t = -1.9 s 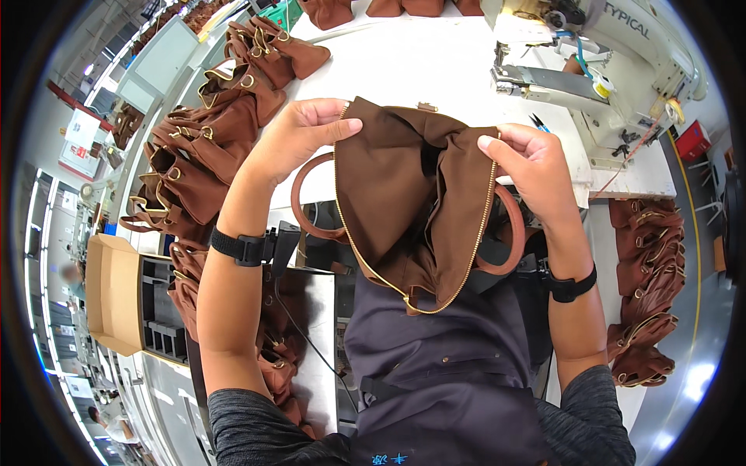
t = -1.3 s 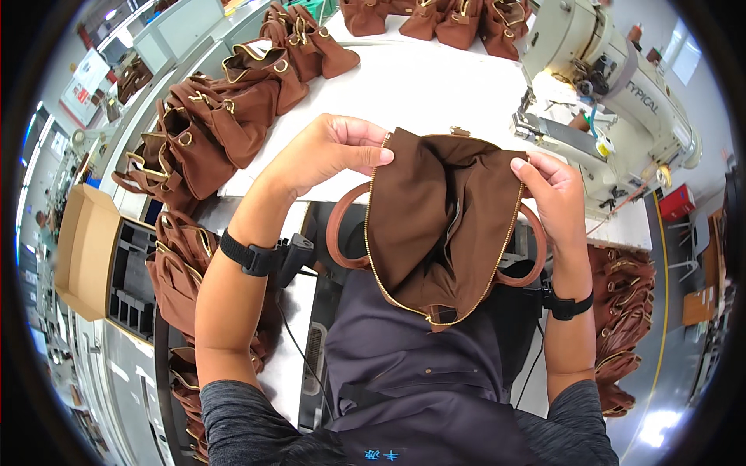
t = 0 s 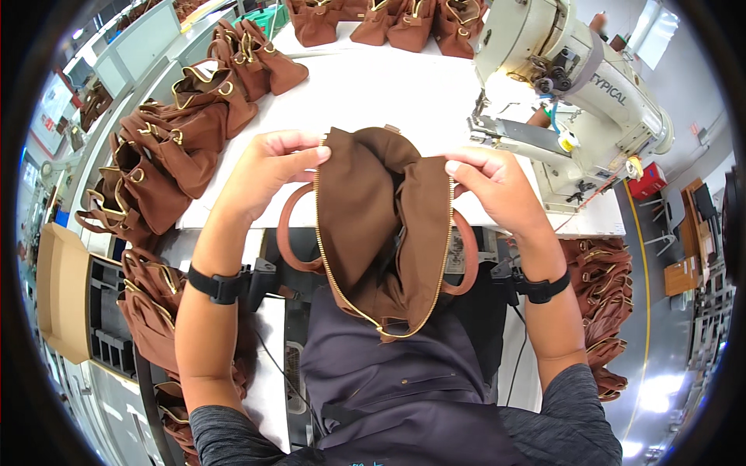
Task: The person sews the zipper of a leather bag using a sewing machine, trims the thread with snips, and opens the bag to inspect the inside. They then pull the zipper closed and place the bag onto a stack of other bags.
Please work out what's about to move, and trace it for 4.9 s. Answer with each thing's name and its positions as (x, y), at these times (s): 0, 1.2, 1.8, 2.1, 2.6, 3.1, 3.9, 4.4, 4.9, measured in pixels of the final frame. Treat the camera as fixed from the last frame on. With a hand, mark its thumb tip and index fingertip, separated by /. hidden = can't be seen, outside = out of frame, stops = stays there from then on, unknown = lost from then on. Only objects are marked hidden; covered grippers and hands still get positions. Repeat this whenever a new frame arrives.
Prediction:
brown leather handbag with gold zipper: (382, 227) (379, 178) (373, 185) (373, 158) (387, 182) (371, 176) (368, 135) (368, 132) (323, 177)
left hand: (322, 153)/(326, 147) (411, 32)/(406, 21) (303, 269)/(296, 251) (311, 246)/(280, 201) (317, 280)/(318, 235) (275, 248)/(283, 206) (233, 215)/(245, 201) (229, 216)/(244, 214) (195, 236)/(210, 245)
right hand: (449, 168)/(432, 158) (475, 141)/(457, 138) (462, 159)/(445, 162) (469, 159)/(454, 165) (485, 169)/(468, 172) (467, 143)/(451, 151) (267, 234)/(277, 227) (273, 242)/(287, 235) (411, 127)/(405, 119)

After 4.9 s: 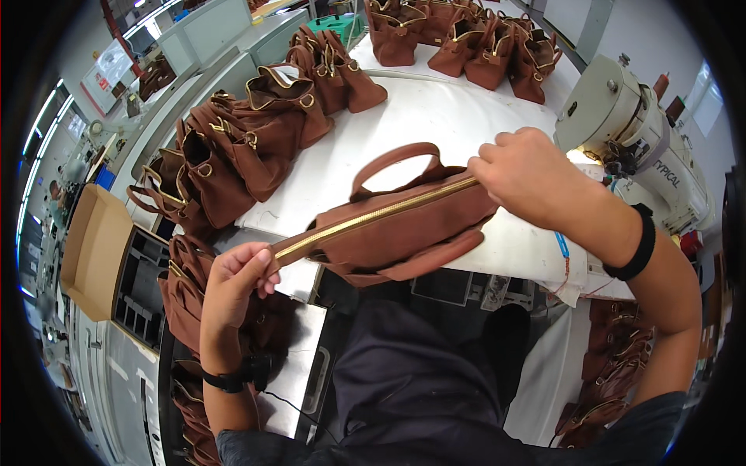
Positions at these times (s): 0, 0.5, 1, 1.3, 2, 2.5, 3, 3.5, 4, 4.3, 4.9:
brown leather handbag with gold zipper: (404, 221) (410, 238) (429, 252) (445, 257) (483, 250) (467, 256) (457, 277) (473, 276) (469, 292) (470, 299) (473, 303)
left hand: (266, 248)/(279, 258) (277, 280)/(289, 281) (342, 334)/(346, 317) (373, 341)/(365, 322) (434, 271)/(430, 282) (488, 342)/(487, 331) (452, 372)/(452, 350) (429, 258)/(429, 232) (420, 305)/(428, 292) (415, 318)/(426, 299) (413, 308)/(413, 301)
right hand: (491, 187)/(487, 179) (516, 218)/(511, 202) (513, 230)/(514, 215) (507, 225)/(511, 213) (597, 278)/(585, 280) (512, 340)/(503, 333) (529, 341)/(516, 334) (530, 337)/(524, 327) (532, 344)/(530, 327) (533, 344)/(533, 324) (524, 342)/(523, 328)

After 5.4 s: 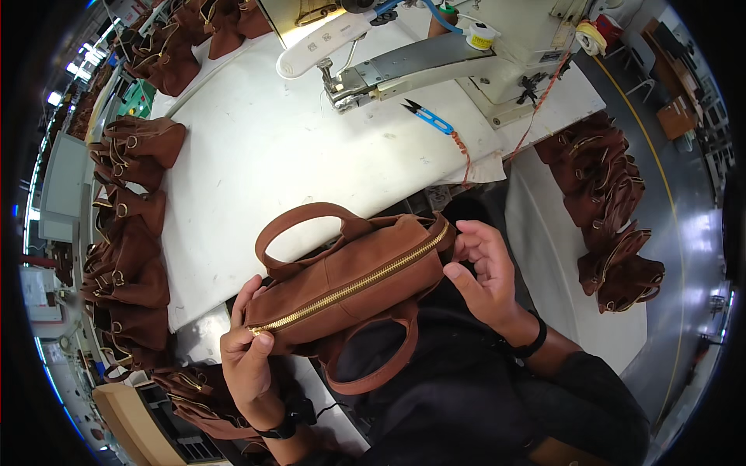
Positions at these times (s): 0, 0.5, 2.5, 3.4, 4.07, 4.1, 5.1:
brown leather handbag with gold zipper: (346, 285) (240, 270) (269, 252) (282, 254) (282, 259) (285, 258) (288, 243)
left hand: (270, 339)/(279, 328) (205, 404)/(191, 368) (192, 302)/(219, 287) (248, 342)/(245, 319) (225, 333)/(239, 320) (228, 334)/(239, 319) (256, 327)/(247, 313)
right hand: (443, 272)/(458, 224) (443, 250)/(454, 164) (392, 164)/(389, 176) (412, 147)/(398, 164) (411, 143)/(394, 160) (411, 139)/(394, 157) (403, 131)/(383, 145)

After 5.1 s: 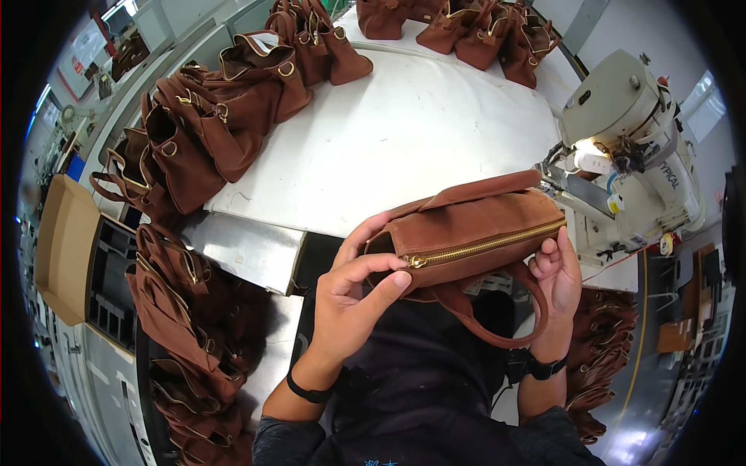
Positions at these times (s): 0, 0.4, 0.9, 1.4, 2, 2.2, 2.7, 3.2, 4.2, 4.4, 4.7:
brown leather handbag with gold zipper: (470, 239) (469, 244) (468, 243) (468, 246) (466, 250) (466, 251) (467, 252) (469, 236) (466, 223) stops
left hand: (407, 281)/(408, 264) (399, 286)/(401, 276) (396, 286)/(400, 276) (403, 297)/(398, 280) (397, 287)/(406, 281) (397, 288)/(409, 288) (413, 314)/(411, 294) (412, 268)/(411, 254) (378, 231)/(385, 225) stops
right hand: (565, 228)/(552, 227) (567, 232)/(551, 231) (565, 231)/(551, 230) (565, 239)/(550, 237) (565, 247)/(550, 243) (565, 248)/(549, 245) (567, 250)/(552, 247) (563, 237)/(547, 244) stops

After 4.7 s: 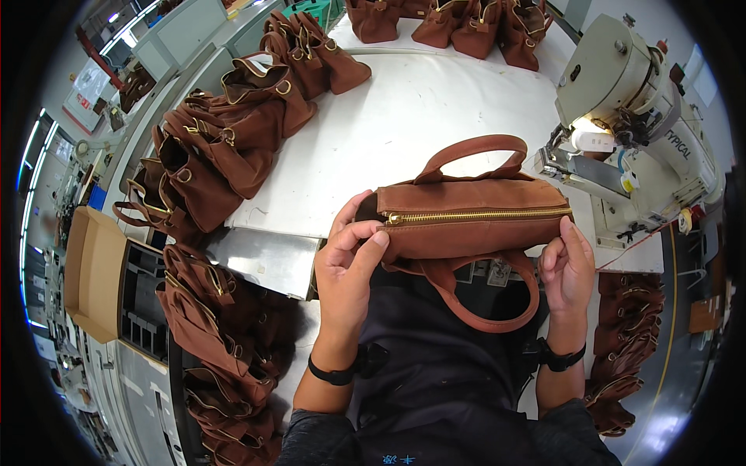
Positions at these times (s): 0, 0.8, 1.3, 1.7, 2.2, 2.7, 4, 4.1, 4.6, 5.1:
brown leather handbag with gold zipper: (469, 220) (471, 221) (465, 222) (465, 223) (470, 230) (466, 229) (476, 217) (469, 215) (448, 203) (453, 210)
left hand: (381, 237)/(387, 229) (371, 232)/(388, 234) (350, 231)/(362, 227) (330, 234)/(344, 229) (353, 238)/(357, 207) (374, 218)/(394, 198) (454, 163)/(460, 128) (451, 140)/(457, 109) (428, 126)/(427, 121) (444, 135)/(437, 128)
right hand: (569, 220)/(556, 228) (557, 225)/(539, 235) (542, 234)/(524, 224) (541, 245)/(530, 233) (544, 247)/(532, 234) (553, 241)/(540, 231) (509, 166)/(497, 147) (505, 149)/(493, 136) (491, 128)/(473, 122) (498, 136)/(483, 131)

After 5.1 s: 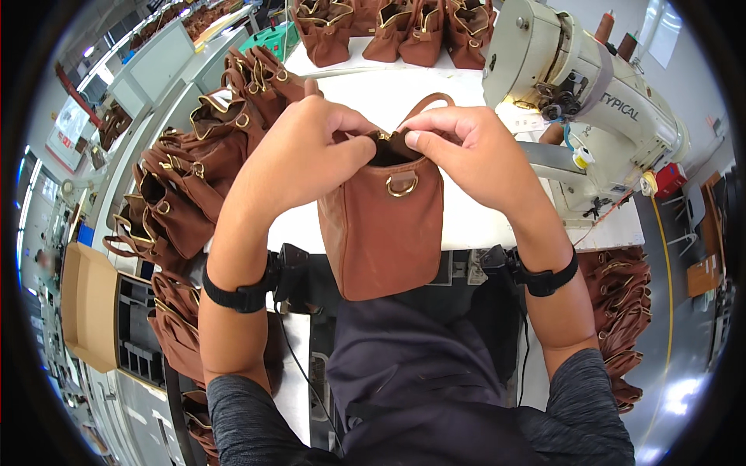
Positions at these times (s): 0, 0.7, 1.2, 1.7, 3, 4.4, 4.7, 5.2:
brown leather handbag with gold zipper: (382, 210) (369, 188) (385, 210) (404, 223) (405, 224) (383, 199) stops
left hand: (363, 146)/(362, 140) (311, 223)/(317, 198) (305, 282)/(311, 274) (368, 304)/(361, 289) (371, 297)/(359, 293) (324, 239)/(310, 237) (333, 249)/(318, 245) (332, 250)/(317, 245)
right hand: (412, 137)/(402, 135) (368, 311)/(360, 283) (413, 299)/(416, 265) (410, 309)/(416, 265) (405, 320)/(411, 289) (475, 331)/(489, 298) (481, 315)/(489, 294) (497, 302)/(490, 295)

